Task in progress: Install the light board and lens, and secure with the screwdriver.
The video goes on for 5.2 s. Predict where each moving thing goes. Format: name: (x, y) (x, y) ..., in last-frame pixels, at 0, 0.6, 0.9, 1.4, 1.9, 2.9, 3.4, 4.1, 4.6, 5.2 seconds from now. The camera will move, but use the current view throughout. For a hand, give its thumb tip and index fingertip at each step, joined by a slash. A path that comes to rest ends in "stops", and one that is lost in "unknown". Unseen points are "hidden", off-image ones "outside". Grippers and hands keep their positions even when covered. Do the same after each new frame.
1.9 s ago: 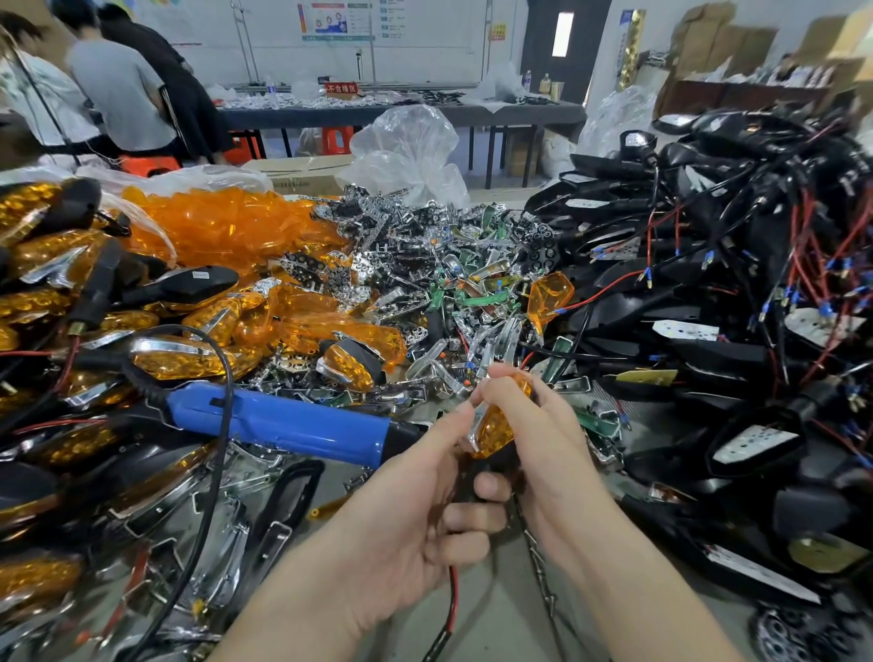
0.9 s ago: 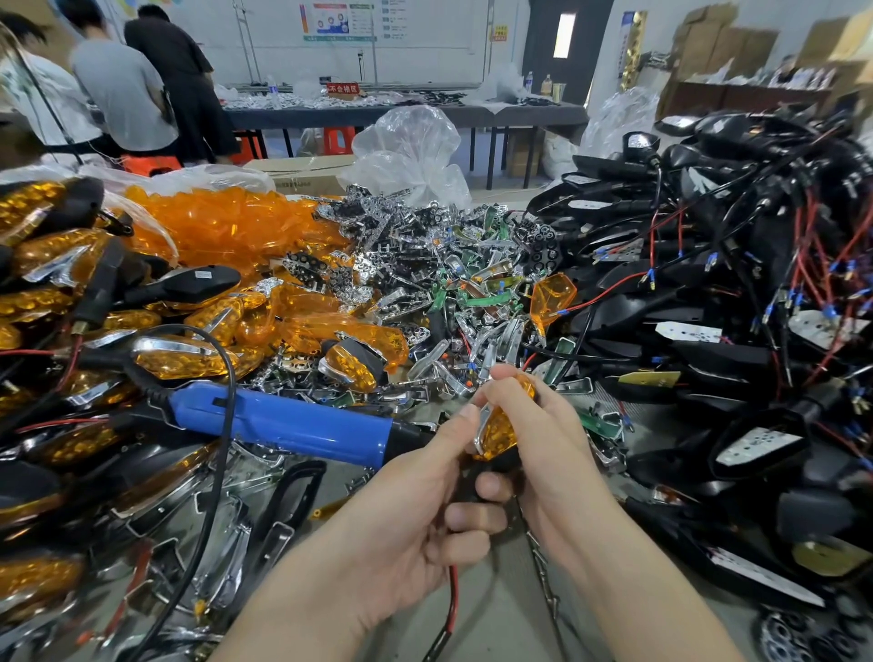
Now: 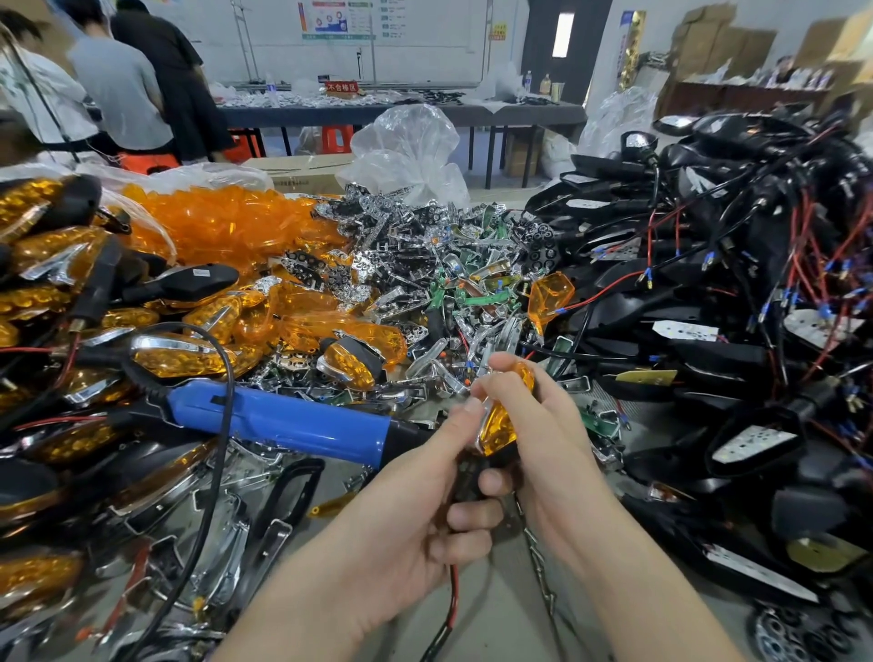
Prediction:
black turn signal with amber lens: (498, 420) (486, 397) (550, 396) (595, 398) (581, 397) (561, 403) (521, 419) (483, 426) (485, 423) (524, 416)
small silver screw: hidden hidden hidden hidden hidden hidden (480, 403) (466, 385) (466, 388) hidden
left hand: (491, 398)/(521, 405) (505, 439)/(486, 365) (456, 410)/(467, 415) (495, 530)/(510, 486) (490, 496)/(487, 487) (486, 478)/(492, 473) (468, 411)/(484, 400) (465, 397)/(473, 403) (461, 398)/(475, 397) (495, 418)/(516, 372)
right hand: (479, 386)/(477, 361) (471, 354)/(468, 349) (538, 340)/(544, 341) (594, 330)/(582, 345) (590, 326)/(565, 354) (564, 330)/(545, 362) (520, 343)/(503, 376) (495, 356)/(463, 390) (505, 353)/(457, 378) (532, 351)/(498, 383)

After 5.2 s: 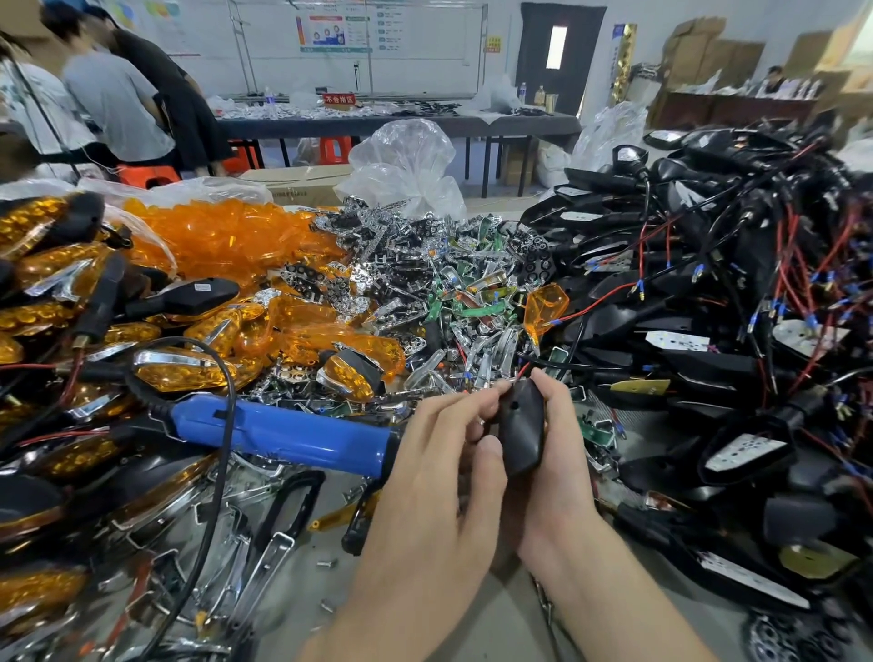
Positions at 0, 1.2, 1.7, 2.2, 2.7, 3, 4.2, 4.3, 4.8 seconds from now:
black turn signal with amber lens: (520, 429) (522, 426) (482, 436) (474, 437) stops
blue electric screwdriver: (308, 437) (278, 369) (258, 358) (253, 360) (255, 358) (268, 361) (281, 380) stops
left hand: (491, 432)/(511, 387) (261, 323)/(277, 342) (246, 305)/(256, 309) (254, 306)/(260, 321) (257, 304)/(262, 318) (267, 308)/(274, 319) (288, 325)/(287, 345) (287, 327)/(286, 345) (295, 331)/(287, 351)
right hand: (528, 365)/(495, 396) (543, 359)/(513, 398) (479, 364)/(467, 398) (475, 365)/(460, 398) (473, 366)/(460, 400) (475, 366)/(460, 401) (481, 372)/(468, 410) (482, 374)/(465, 412) (475, 375)/(462, 414)

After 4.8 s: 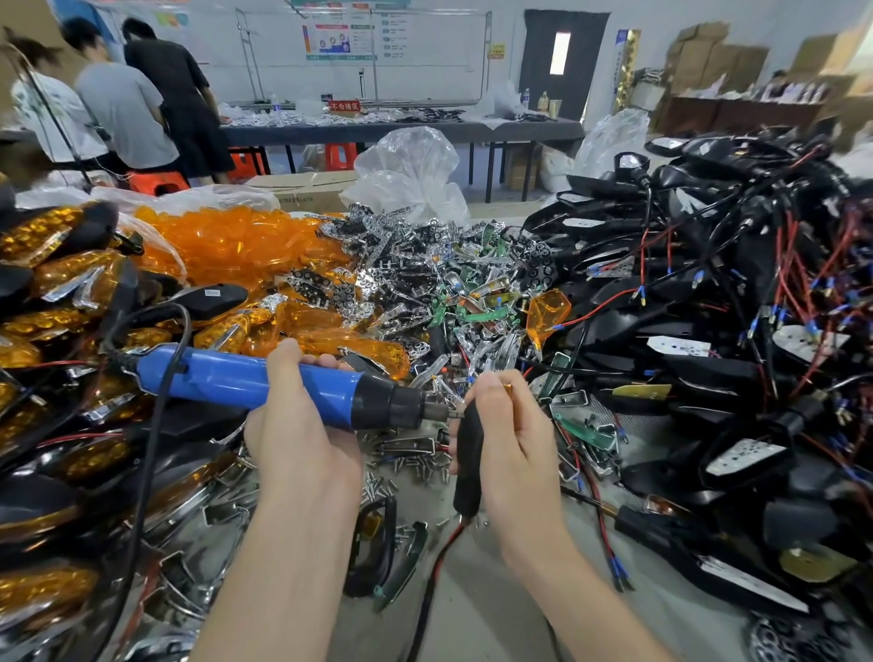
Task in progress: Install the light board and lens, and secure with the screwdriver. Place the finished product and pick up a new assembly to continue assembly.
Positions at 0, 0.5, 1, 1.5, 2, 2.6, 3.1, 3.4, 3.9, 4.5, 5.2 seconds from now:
black turn signal with amber lens: (472, 441) (471, 442) (470, 438) (472, 437) (497, 433) (523, 407) (394, 377) (204, 313) outside outside outside
blue electric screwdriver: (289, 389) (290, 392) (291, 394) (291, 394) (283, 389) (323, 401) (323, 420) (364, 455) stops
left hand: (304, 336)/(295, 355) (303, 342)/(297, 362) (301, 346)/(295, 364) (299, 348)/(293, 367) (282, 341)/(289, 360) (318, 389)/(313, 382) (320, 407)/(343, 385) unknown
right hand: (478, 379)/(466, 417) (477, 380)/(467, 420) (470, 384)/(455, 413) (476, 385)/(457, 412) (507, 366)/(485, 400) (540, 373)/(509, 357) (407, 359)/(376, 328) (231, 257)/(208, 221) outside outside outside

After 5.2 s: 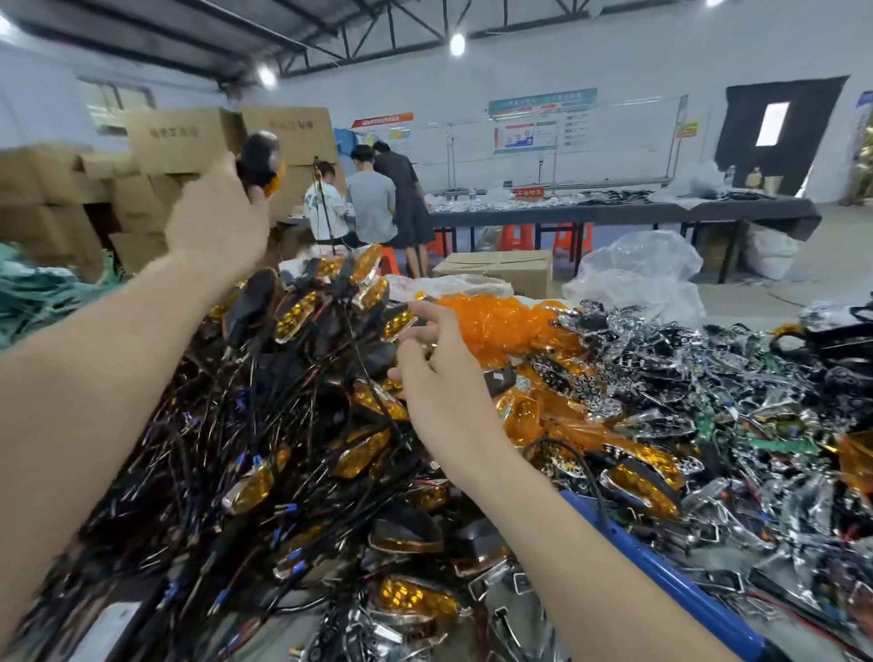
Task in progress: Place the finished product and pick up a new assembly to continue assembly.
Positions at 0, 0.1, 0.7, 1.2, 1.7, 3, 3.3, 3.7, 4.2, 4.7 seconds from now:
black turn signal with amber lens: (259, 164) (290, 241) (330, 266) hidden hidden hidden hidden hidden hidden hidden
left hand: (255, 188)/(238, 181) (269, 258)/(262, 242) (343, 279)/(335, 257) (754, 520)/(765, 477) (770, 571)/(781, 568) (763, 550)/(774, 560) (763, 550)/(777, 561) (760, 547)/(776, 560) (769, 553)/(786, 563) (770, 553)/(793, 565)
right hand: (407, 336)/(407, 298) (397, 337)/(396, 297) (458, 336)/(455, 292) (792, 490)/(785, 460) outside outside outside outside outside outside

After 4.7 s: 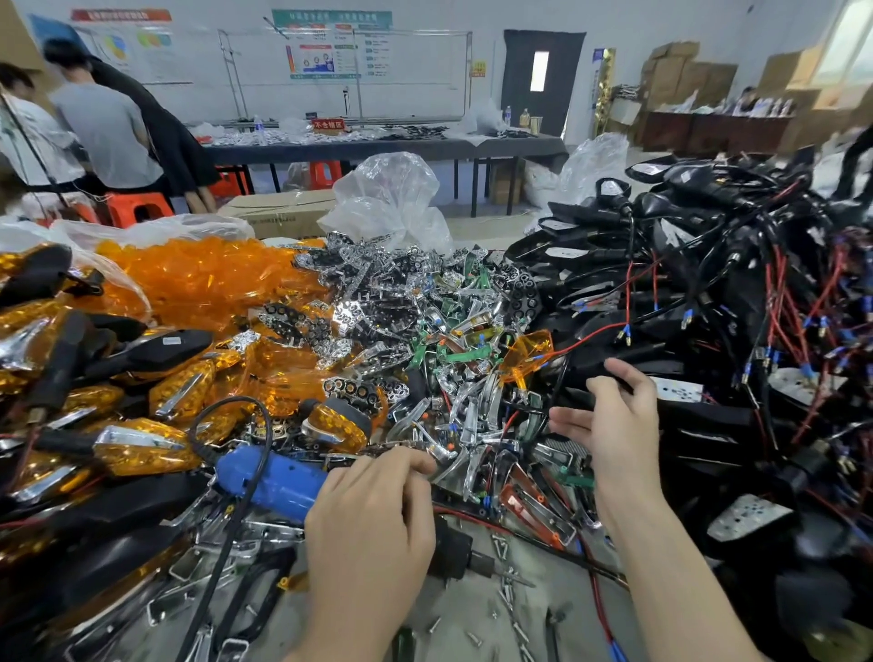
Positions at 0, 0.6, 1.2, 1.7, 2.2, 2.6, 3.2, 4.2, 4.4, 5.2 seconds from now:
black wired housing with LED board: (589, 371) (588, 377) (494, 373) (375, 385) hidden (589, 295) (547, 459) (484, 486) (484, 487) (474, 499)
left hand: (419, 474)/(444, 476) (416, 474)/(441, 478) (408, 444)/(418, 405) (417, 430)/(405, 343) outside (524, 261)/(588, 224) (380, 543)/(412, 483) (454, 501)/(457, 465) (457, 500)/(458, 464) (426, 484)/(440, 469)
right hand: (595, 383)/(604, 360) (601, 375)/(606, 347) (513, 363)/(529, 359) (402, 354)/(407, 318) outside (533, 283)/(486, 248) (525, 437)/(507, 433) (474, 471)/(448, 438) (470, 475)/(446, 444) (448, 521)/(433, 452)

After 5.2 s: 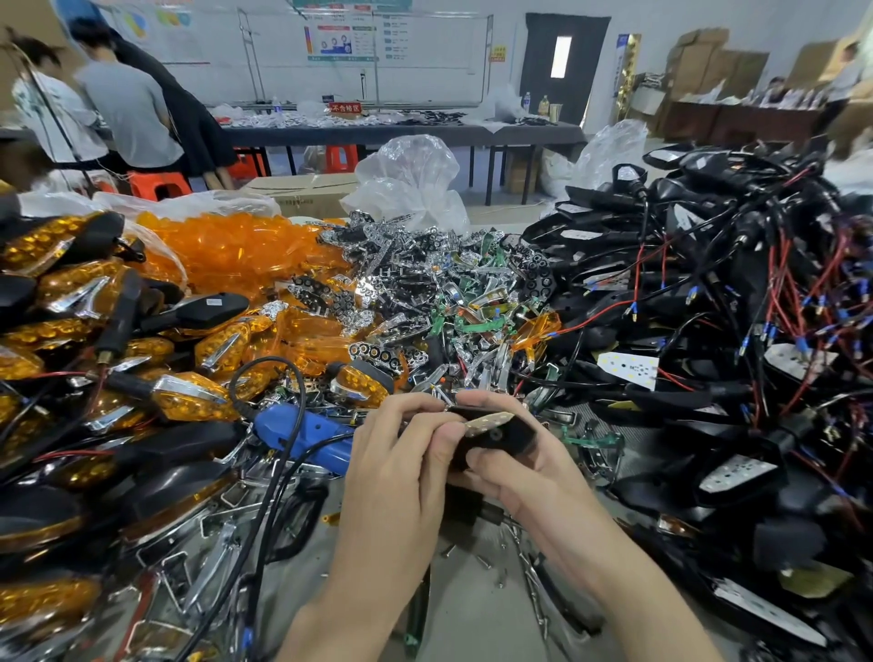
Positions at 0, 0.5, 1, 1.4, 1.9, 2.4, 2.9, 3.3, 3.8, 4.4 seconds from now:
black wired housing with LED board: (491, 430) (486, 434) (485, 416) (527, 411) (574, 388) (525, 403) (523, 407) (519, 412) (518, 414) (505, 407)
left hand: (448, 421)/(458, 416) (453, 422)/(464, 429) (451, 416)/(475, 391) (427, 411)/(450, 382) (414, 401)/(405, 380) (313, 435)/(334, 373) (271, 444)/(296, 379) (417, 428)/(417, 404) (417, 430)/(417, 403) (403, 429)/(404, 405)
right hand: (466, 456)/(453, 400) (459, 437)/(443, 396) (484, 399)/(458, 385) (529, 379)/(490, 397) (585, 363)/(547, 378) (520, 382)/(489, 392) (518, 384)/(487, 394) (512, 386)/(483, 398) (512, 390)/(475, 407) (535, 377)/(476, 392)

